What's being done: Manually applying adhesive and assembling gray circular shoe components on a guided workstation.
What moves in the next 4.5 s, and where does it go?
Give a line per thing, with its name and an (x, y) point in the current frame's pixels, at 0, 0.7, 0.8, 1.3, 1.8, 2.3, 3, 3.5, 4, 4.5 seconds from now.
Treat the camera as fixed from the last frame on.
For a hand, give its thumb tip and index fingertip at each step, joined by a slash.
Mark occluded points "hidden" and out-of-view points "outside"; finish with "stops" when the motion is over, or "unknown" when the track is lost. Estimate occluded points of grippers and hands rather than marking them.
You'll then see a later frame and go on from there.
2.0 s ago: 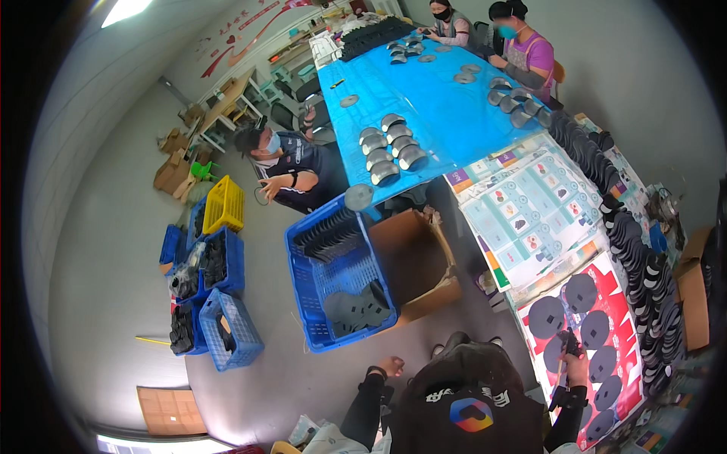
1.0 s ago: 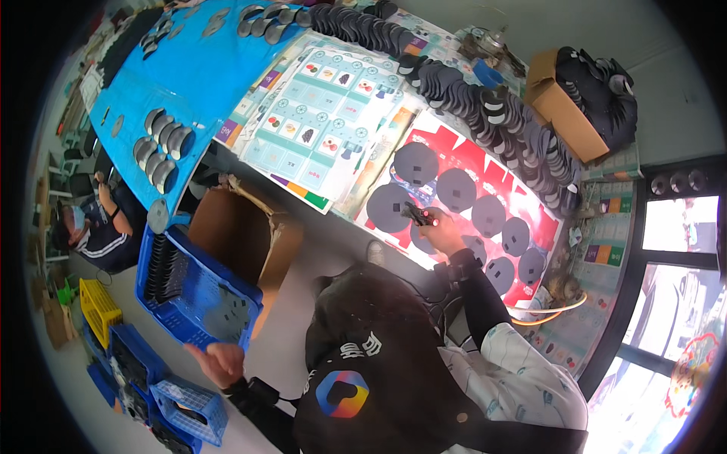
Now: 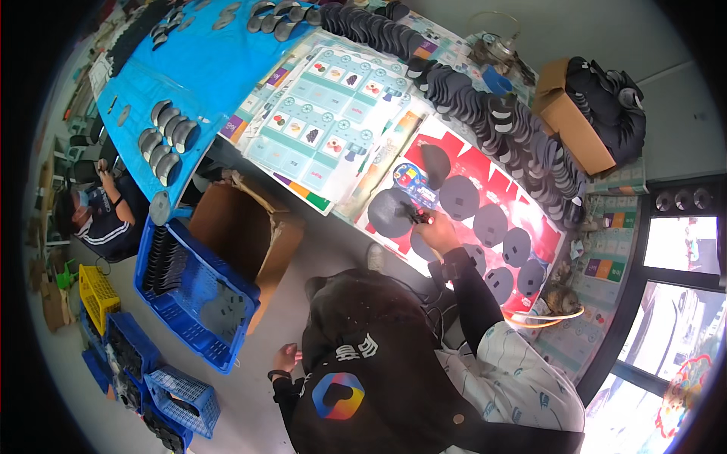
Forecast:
black adhesive spray gun: (417, 215) (427, 223) (428, 219) (413, 234) (435, 228) (466, 240) (482, 239) (478, 222) (468, 194) (451, 187)
gray circular shoe component: (435, 165) (435, 165) (435, 165) (435, 165) (435, 165) (435, 165) (421, 171) stops
left hand: (296, 346)/(295, 344) (295, 341)/(296, 342) (295, 341)/(296, 342) (296, 341)/(297, 341) (298, 333)/(300, 334) (424, 182)/(429, 167) (416, 174)/(418, 173) (395, 169)/(394, 168) outside/(331, 427) unknown
right hand: (417, 226)/(417, 215) (431, 234)/(430, 225) (431, 233)/(431, 224) (416, 244)/(414, 236) (436, 235)/(435, 228) (465, 253)/(468, 244) (483, 256)/(484, 239) (477, 231)/(477, 224) (470, 207)/(465, 193) (456, 203)/(449, 196)

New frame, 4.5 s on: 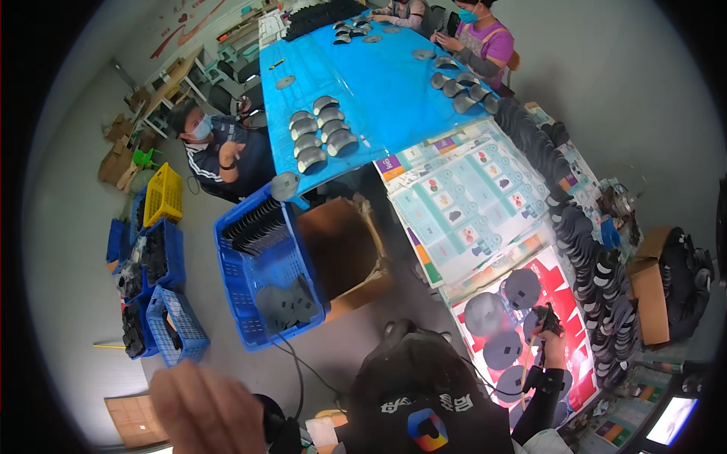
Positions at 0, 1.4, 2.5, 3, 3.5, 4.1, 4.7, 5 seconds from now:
black adhesive spray gun: (546, 321) (541, 345) (543, 350) (546, 334) (546, 317) (546, 312) (550, 317) (558, 321)
left hand: outside outside/(403, 412) (344, 363)/(402, 377) (344, 369)/(345, 379) (342, 360)/(345, 357) (350, 358)/(351, 358) (344, 364)/(348, 367) (349, 357)/(350, 358)
right hand: (544, 336)/(541, 328) (534, 350)/(535, 345) (538, 360)/(536, 356) (543, 345)/(541, 341) (542, 328)/(543, 322) (543, 319)/(545, 310) (549, 322)/(549, 318) (557, 324)/(558, 320)

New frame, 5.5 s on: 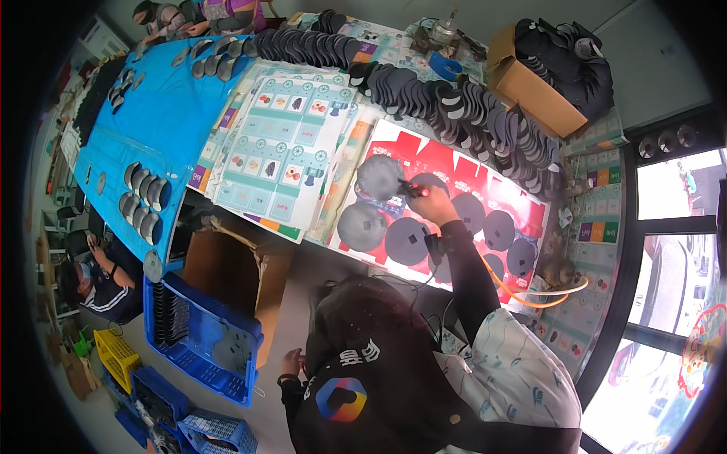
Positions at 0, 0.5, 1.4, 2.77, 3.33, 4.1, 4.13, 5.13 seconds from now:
black adhesive spray gun: (411, 188) (436, 253) (429, 266) (465, 213) (472, 214) (501, 232) (498, 231) (492, 253)
left hand: (301, 353)/(301, 348) (296, 345)/(297, 341) (301, 357)/(302, 356) (315, 347)/(317, 345) (317, 348)/(318, 345) (329, 341)/(328, 336) (329, 341)/(328, 337) (333, 350)/(334, 347)
right hand: (415, 197)/(416, 188) (435, 264)/(433, 259) (433, 279)/(430, 266) (464, 218)/(465, 213) (470, 221)/(470, 215) (503, 243)/(501, 233) (501, 244)/(500, 234) (492, 267)/(489, 257)

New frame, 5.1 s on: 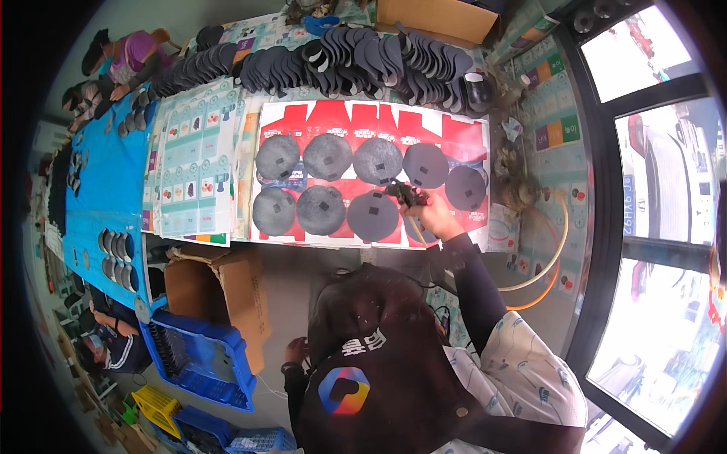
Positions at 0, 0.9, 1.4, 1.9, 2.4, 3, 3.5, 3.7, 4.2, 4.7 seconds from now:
black adhesive spray gun: (408, 195) (411, 237) (411, 226) (422, 226) (460, 186) (446, 169) (456, 177) (470, 174) (466, 171) (460, 188)
left hand: (304, 340)/(305, 336) (302, 347)/(307, 345) (305, 343)/(309, 341) (314, 347)/(317, 344) (311, 339)/(313, 335) (319, 341)/(320, 335) (238, 365)/(244, 363) (150, 426)/(169, 422) (158, 386)/(185, 390) (169, 415)/(194, 420)
right hand: (411, 212)/(407, 200) (413, 241)/(414, 232) (412, 239)/(414, 226) (427, 236)/(427, 225) (462, 191)/(463, 188) (453, 179)/(452, 169) (455, 193)/(453, 187) (466, 191)/(467, 186) (470, 181)/(470, 174) (458, 193)/(457, 194)

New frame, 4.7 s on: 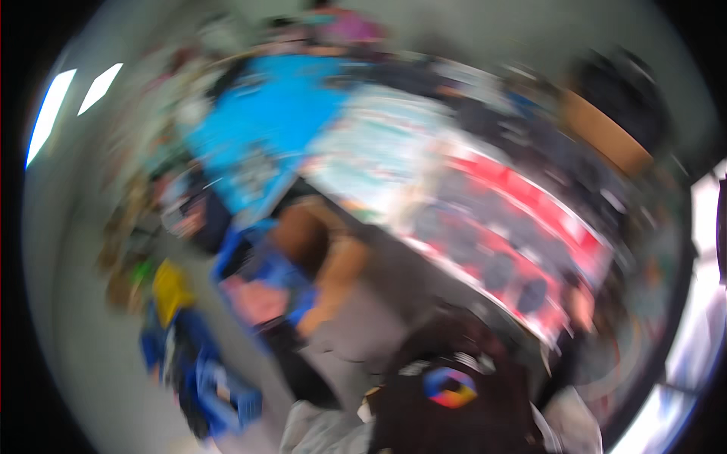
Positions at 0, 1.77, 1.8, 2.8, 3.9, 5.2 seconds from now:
black adhesive spray gun: (571, 285) (544, 309) (547, 312) (554, 321) (546, 328) (588, 309)
left hand: (229, 281)/(246, 303) (378, 356)/(379, 350) (377, 361)/(379, 355) (380, 353)/(382, 350) stops
right hand: (568, 288)/(566, 289) (546, 319)/(549, 314) (543, 319)/(544, 313) (554, 328)/(556, 322) (551, 335)/(551, 330) (586, 315)/(588, 312)

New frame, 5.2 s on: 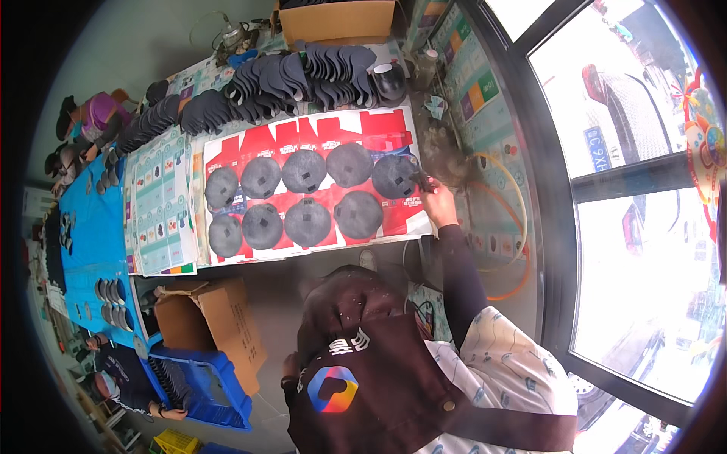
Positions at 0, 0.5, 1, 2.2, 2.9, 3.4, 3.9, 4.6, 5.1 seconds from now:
black adhesive spray gun: (423, 182) (425, 196) (448, 202) hidden (446, 231) stops
left hand: (303, 357)/(300, 351) (300, 355)/(299, 349) (286, 340)/(292, 339) (192, 413)/(164, 385) (204, 377)/(208, 370) (210, 262)/(209, 260) (219, 235)/(216, 229) (233, 225)/(236, 213) (236, 218)/(237, 216)
right hand: (425, 189)/(427, 184) (421, 204)/(424, 195) (451, 210)/(453, 199) (211, 398)/(171, 345) (282, 276)/(289, 272) (283, 238)/(285, 238) (286, 221)/(288, 221) (291, 205)/(292, 205) (295, 211)/(299, 213)

